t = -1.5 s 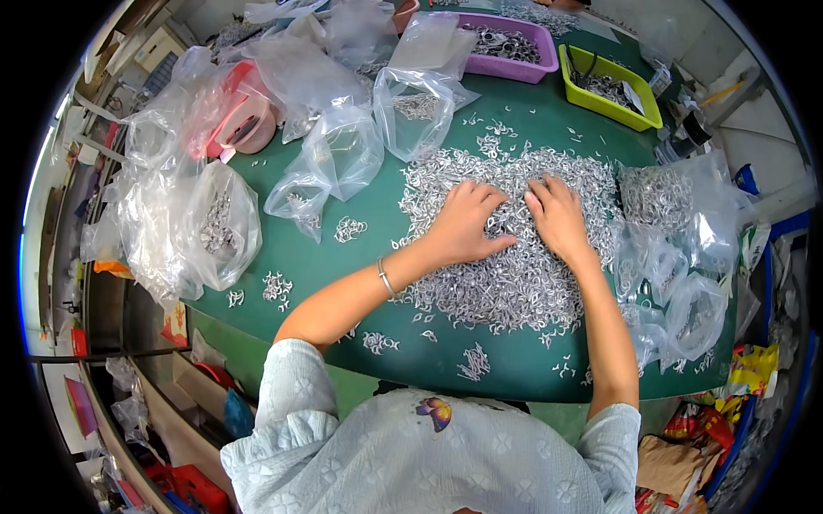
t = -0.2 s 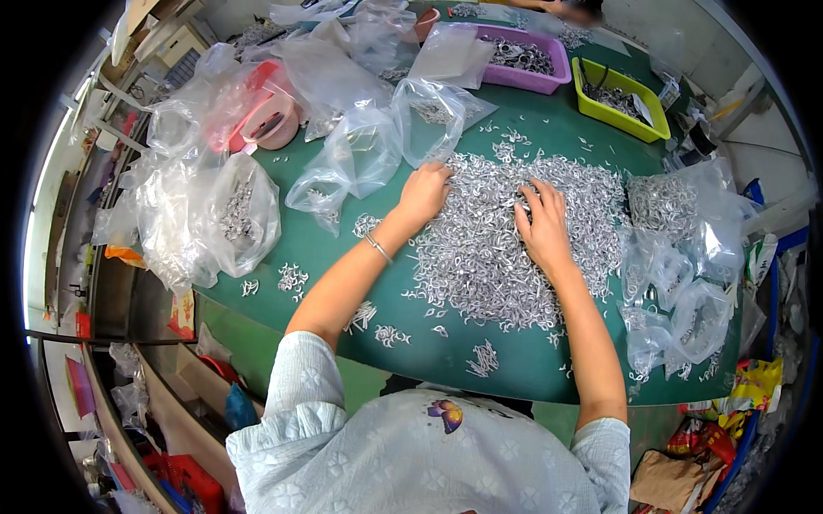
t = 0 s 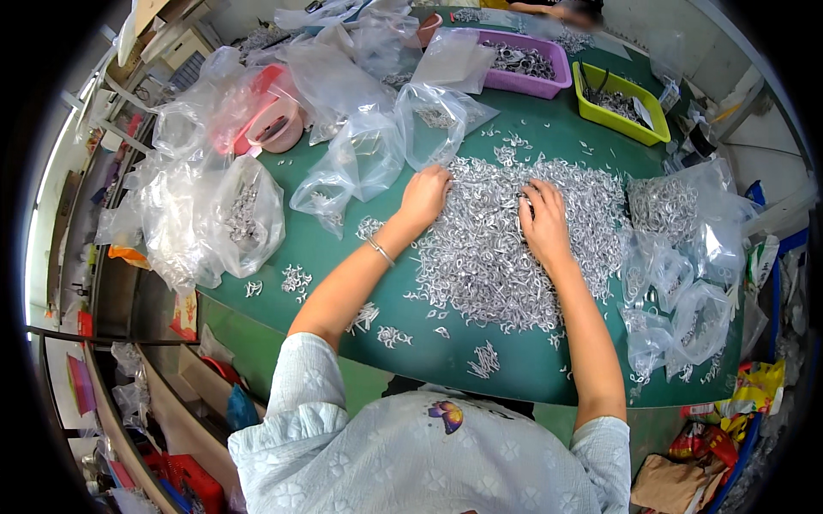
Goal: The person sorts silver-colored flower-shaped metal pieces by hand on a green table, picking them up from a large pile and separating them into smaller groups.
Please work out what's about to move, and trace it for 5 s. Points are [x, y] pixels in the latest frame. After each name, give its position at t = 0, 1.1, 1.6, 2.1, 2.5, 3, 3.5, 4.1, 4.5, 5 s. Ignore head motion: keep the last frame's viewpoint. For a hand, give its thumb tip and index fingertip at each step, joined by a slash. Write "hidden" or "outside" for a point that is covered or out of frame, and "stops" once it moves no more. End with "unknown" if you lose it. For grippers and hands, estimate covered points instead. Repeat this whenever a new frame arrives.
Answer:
handful of small silver metal pieces: hidden [473, 177] [496, 249] [507, 279] [459, 305] [457, 330] [452, 350] [458, 368] [447, 370] [459, 375]
left hand: [449, 186]/[450, 180] [471, 165]/[477, 166] [507, 227]/[523, 225] [500, 245]/[525, 257] [468, 280]/[483, 275] [466, 308]/[478, 294] [460, 330]/[470, 314] [470, 345]/[486, 333] [458, 346]/[469, 350] [469, 353]/[480, 351]
right hand: [521, 203]/[524, 189] [581, 194]/[599, 191] [597, 202]/[601, 198] [517, 269]/[519, 258] [490, 208]/[494, 186] [526, 214]/[523, 201] [557, 206]/[552, 196] [593, 225]/[592, 214] [719, 348]/[723, 341] [715, 357]/[722, 356]

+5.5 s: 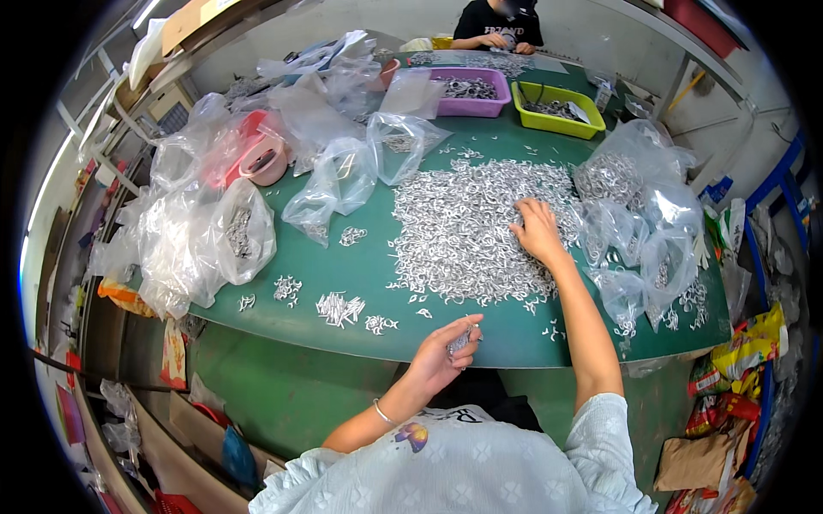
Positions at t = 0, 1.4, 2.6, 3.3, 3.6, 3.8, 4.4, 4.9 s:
handful of small silver metal pieces: [459, 342] [461, 312] stops
left hand: [463, 322]/[480, 317] [468, 285]/[483, 276] [463, 282]/[477, 279] [463, 279]/[482, 273] [463, 280]/[480, 273] [464, 280]/[482, 273] [459, 284]/[476, 276] [464, 287]/[481, 278]
right hand: [514, 222]/[516, 208] [560, 229]/[561, 228] [496, 212]/[486, 199] [472, 183]/[480, 173] [478, 189]/[481, 180] [477, 189]/[478, 178] [493, 213]/[492, 203] [526, 241]/[524, 230]

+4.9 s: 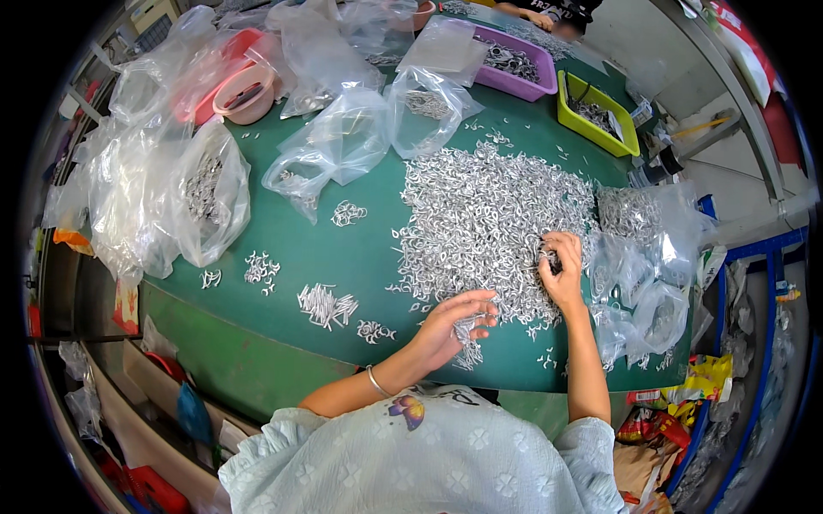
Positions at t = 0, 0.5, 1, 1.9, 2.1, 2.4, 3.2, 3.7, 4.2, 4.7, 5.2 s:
handful of small silver metal pieces: [464, 328] [458, 328] [458, 331] [447, 321] [422, 315] [326, 298] [254, 200] hidden hidden hidden hidden
left hand: [477, 305]/[494, 295] [472, 308]/[477, 288] [467, 310]/[474, 290] [446, 293]/[462, 287] [417, 285]/[428, 283] [313, 277]/[318, 265] [237, 191]/[243, 184] [240, 176]/[239, 163] [482, 271]/[501, 233] [488, 269]/[512, 237] [491, 234]/[509, 206]
right hand: [543, 259]/[546, 248] [560, 249]/[559, 237] [544, 303]/[551, 284] [517, 313]/[515, 304] [499, 323]/[497, 313] [496, 325]/[493, 317] [483, 335]/[478, 326] [484, 335]/[480, 328] [491, 295]/[525, 254] [491, 272]/[517, 239] [499, 235]/[518, 209]

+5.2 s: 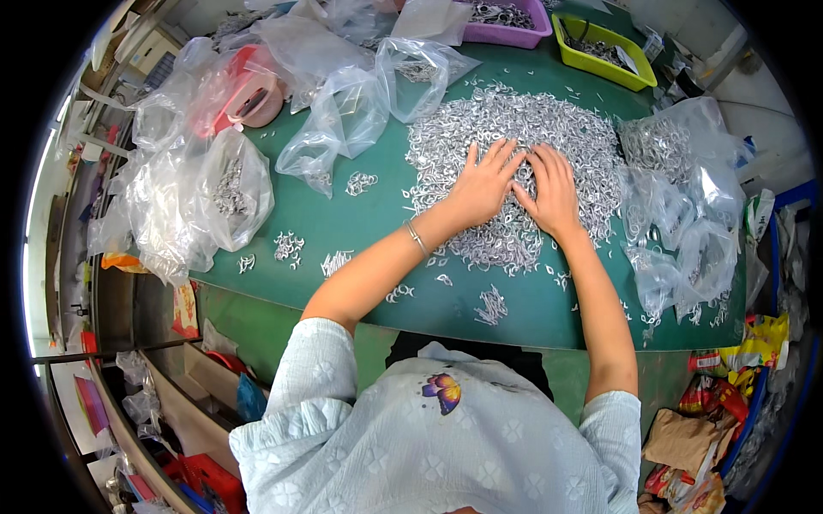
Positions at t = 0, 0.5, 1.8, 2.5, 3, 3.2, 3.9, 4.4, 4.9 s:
left hand: [509, 183]/[521, 152] [498, 183]/[513, 156] [461, 303]/[470, 282] [512, 239]/[521, 219] [487, 205]/[488, 185] [489, 252]/[496, 229] [530, 259]/[532, 253] [431, 240]/[432, 226] [273, 257]/[269, 251]
right hand: [515, 183]/[530, 153] [515, 184]/[525, 152] [551, 258]/[550, 247] [536, 259]/[530, 236] [556, 272]/[558, 264] [553, 268]/[556, 261] [566, 262]/[570, 257] [568, 250]/[568, 247] [569, 264]/[571, 260]

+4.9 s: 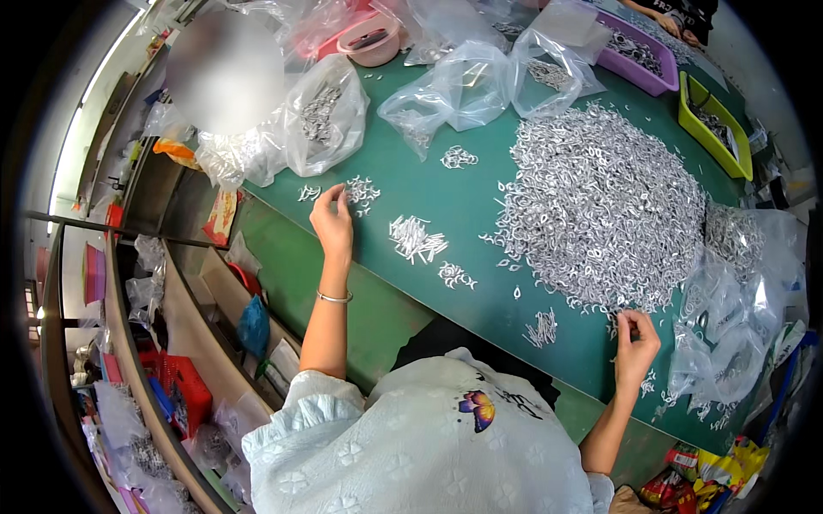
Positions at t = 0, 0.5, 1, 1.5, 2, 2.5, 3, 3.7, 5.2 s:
small bunch of silver metal rings: hidden hidden hidden hidden hidden [659, 286] [609, 283] [630, 304] hidden
left hand: [342, 193]/[340, 186] [305, 193]/[307, 184] [403, 201]/[407, 190] [572, 265]/[596, 246] [576, 261]/[592, 250] [609, 214]/[610, 210] [591, 264]/[595, 258] [606, 187]/[608, 181] [552, 210]/[556, 199]
right hand: [623, 318]/[625, 316] [645, 328]/[646, 328] [730, 304]/[730, 304] [608, 288]/[617, 270] [615, 264]/[622, 260] [649, 281]/[665, 267] [593, 276]/[599, 268] [629, 286]/[628, 292] [566, 228]/[572, 227]

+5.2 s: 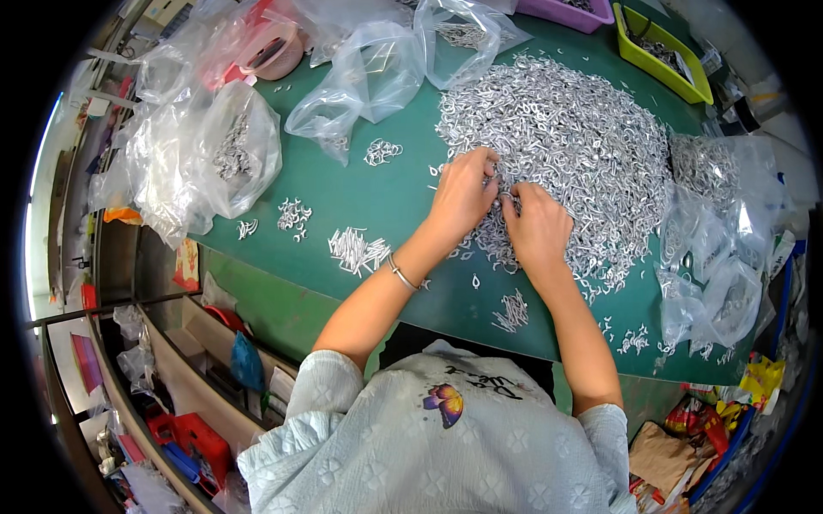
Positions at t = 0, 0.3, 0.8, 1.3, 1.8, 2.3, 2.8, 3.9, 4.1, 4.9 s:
small bunch of silver metal rings: hidden hidden [550, 255] [576, 252] [584, 254] [567, 260] [572, 264] [556, 238] [548, 241] [549, 254]
left hand: [492, 181]/[494, 168] [486, 169]/[489, 160] [535, 235]/[536, 227] [518, 185]/[516, 185] [492, 209]/[490, 205] [497, 228]/[496, 202] [495, 231]/[499, 214] [514, 212]/[518, 207] [518, 225]/[519, 210] [529, 234]/[532, 225]
right hand: [512, 196]/[518, 194] [561, 200]/[564, 200] [565, 227]/[542, 226] [579, 232]/[574, 211] [587, 227]/[565, 228] [570, 238]/[554, 224] [572, 232]/[554, 228] [536, 231]/[536, 219] [530, 226]/[535, 223] [549, 232]/[538, 236]

